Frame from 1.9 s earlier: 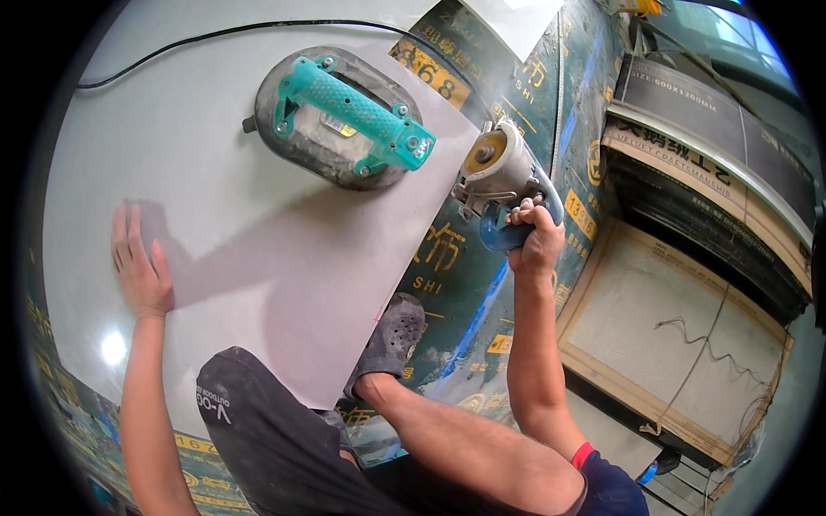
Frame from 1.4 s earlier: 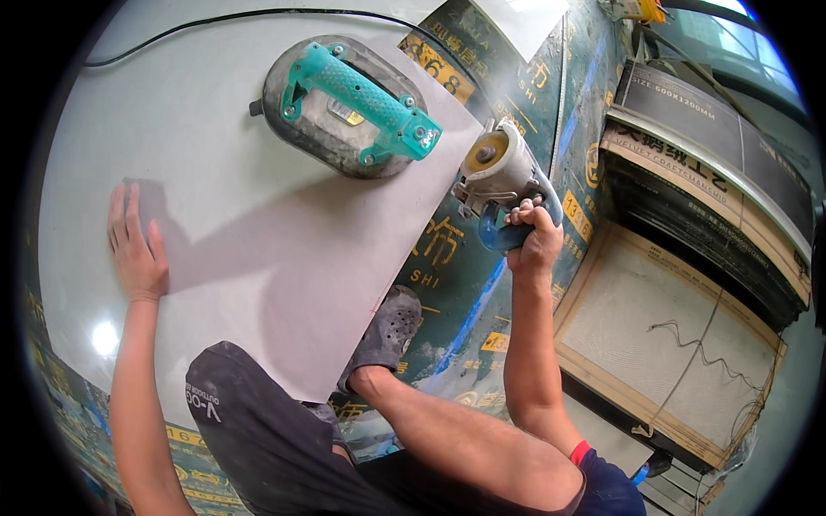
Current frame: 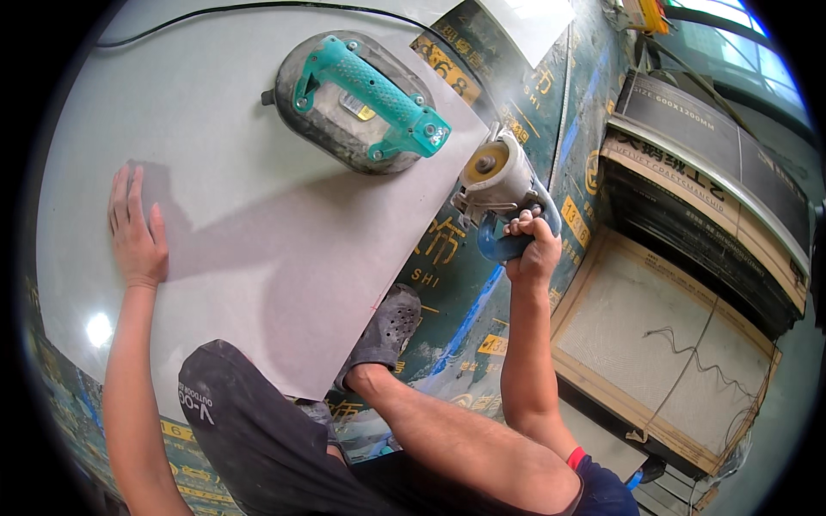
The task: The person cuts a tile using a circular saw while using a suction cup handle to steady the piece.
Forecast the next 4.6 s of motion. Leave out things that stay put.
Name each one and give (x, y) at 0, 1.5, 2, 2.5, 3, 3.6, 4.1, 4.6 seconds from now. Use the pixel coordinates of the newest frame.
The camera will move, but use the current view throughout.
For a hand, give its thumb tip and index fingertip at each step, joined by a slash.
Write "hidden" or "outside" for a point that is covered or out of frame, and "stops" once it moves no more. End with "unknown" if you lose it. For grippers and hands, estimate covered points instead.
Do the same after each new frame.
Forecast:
blue-handled circular saw: (503, 192) (497, 200) (497, 201) (494, 205) (493, 209) (491, 215) stops
right hand: (526, 222)/(535, 214) (522, 229)/(529, 221) (521, 234)/(528, 225) (519, 237)/(526, 228) (519, 242)/(525, 230) (517, 247)/(523, 237) (515, 249)/(523, 239) (512, 252)/(519, 240)

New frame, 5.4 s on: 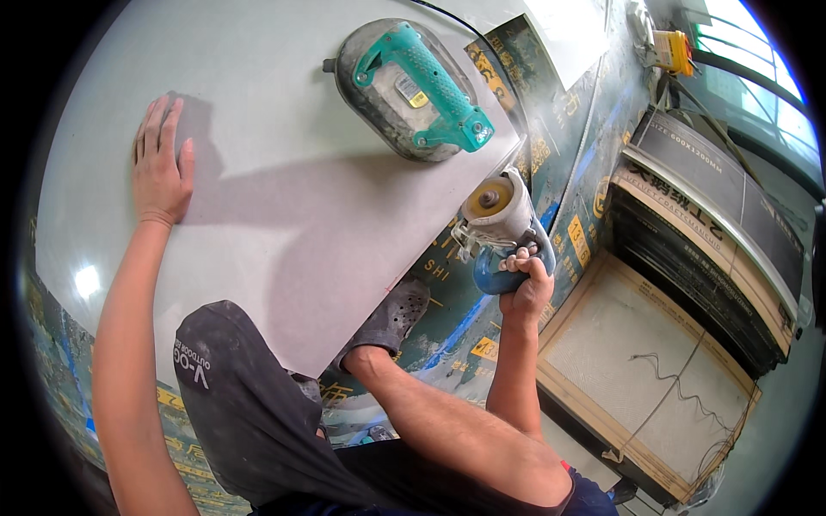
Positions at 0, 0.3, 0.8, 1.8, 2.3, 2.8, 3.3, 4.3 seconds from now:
blue-handled circular saw: (503, 226) (501, 228) (497, 233) (494, 237) (490, 239) (486, 241) (487, 247) (480, 253)
right hand: (524, 260)/(531, 250) (522, 263)/(530, 253) (518, 269)/(527, 257) (515, 272)/(523, 262) (512, 275)/(521, 264) (509, 277)/(519, 267) (508, 282)/(517, 272) (501, 290)/(510, 279)

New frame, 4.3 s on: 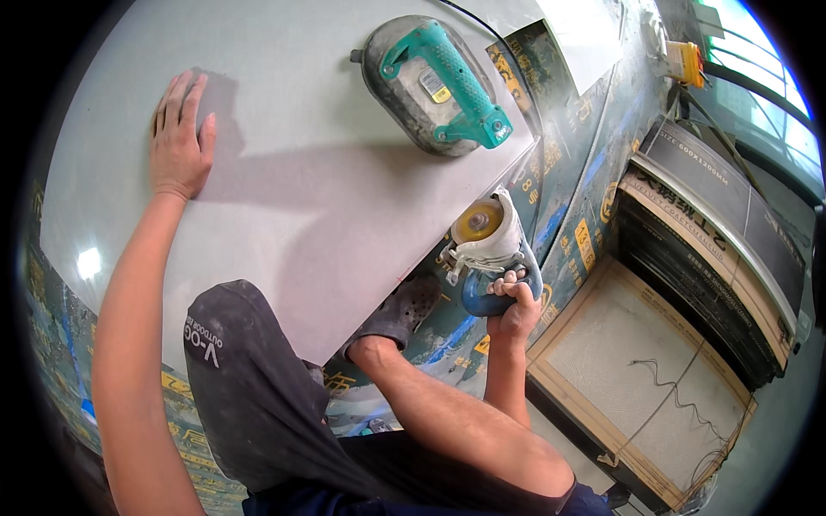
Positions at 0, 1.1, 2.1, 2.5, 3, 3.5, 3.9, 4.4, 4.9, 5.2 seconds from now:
blue-handled circular saw: (492, 249) (485, 255) (480, 257) (477, 261) (473, 267) (472, 269) (470, 269) stops
right hand: (511, 286)/(519, 276) (503, 295)/(513, 283) (497, 298)/(508, 285) (496, 303)/(506, 290) (492, 308)/(502, 296) (490, 310)/(500, 297) (488, 312)/(499, 299) stops

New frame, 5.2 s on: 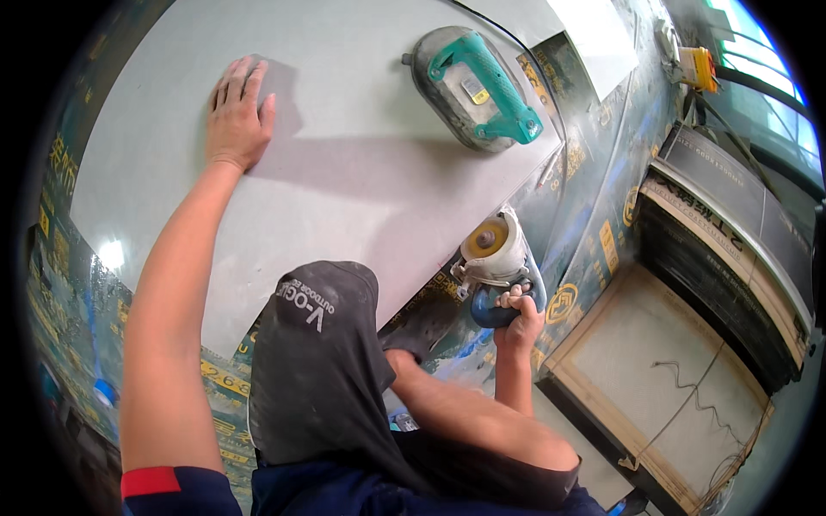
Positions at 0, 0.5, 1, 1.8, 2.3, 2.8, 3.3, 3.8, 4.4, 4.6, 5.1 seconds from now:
blue-handled circular saw: (498, 264) (497, 267) (495, 269) (494, 270) (492, 272) (489, 273) (487, 275) (485, 277) stops
left hand: (266, 93)/(264, 60) (260, 89)/(261, 58) (235, 160)/(225, 126) unknown
right hand: (516, 299)/(525, 290) (512, 302)/(522, 292) (510, 304)/(520, 292) (508, 306)/(519, 296) (507, 307)/(518, 298) (505, 310)/(515, 298) (502, 312)/(512, 300) (499, 315)/(511, 302) (496, 317)/(507, 305) (495, 318)/(506, 305) (499, 323)/(510, 310)

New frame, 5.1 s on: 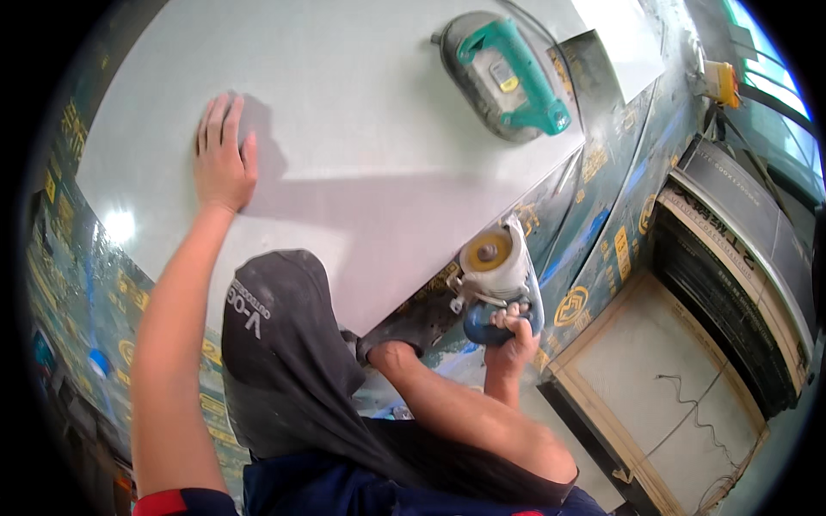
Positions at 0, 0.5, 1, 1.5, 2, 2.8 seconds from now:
blue-handled circular saw: (497, 277) (547, 303) (525, 310) (525, 328) (477, 317) (599, 358)
left hand: (246, 133)/(239, 98) (235, 137)/(228, 100) (229, 125)/(213, 90) (353, 26)/outside (337, 26)/outside (352, 42)/(359, 14)
right hand: (512, 320)/(524, 307) (559, 341)/(567, 327) (537, 337)/(535, 336) (547, 351)/(540, 353) (508, 339)/(499, 345) (596, 394)/(598, 378)

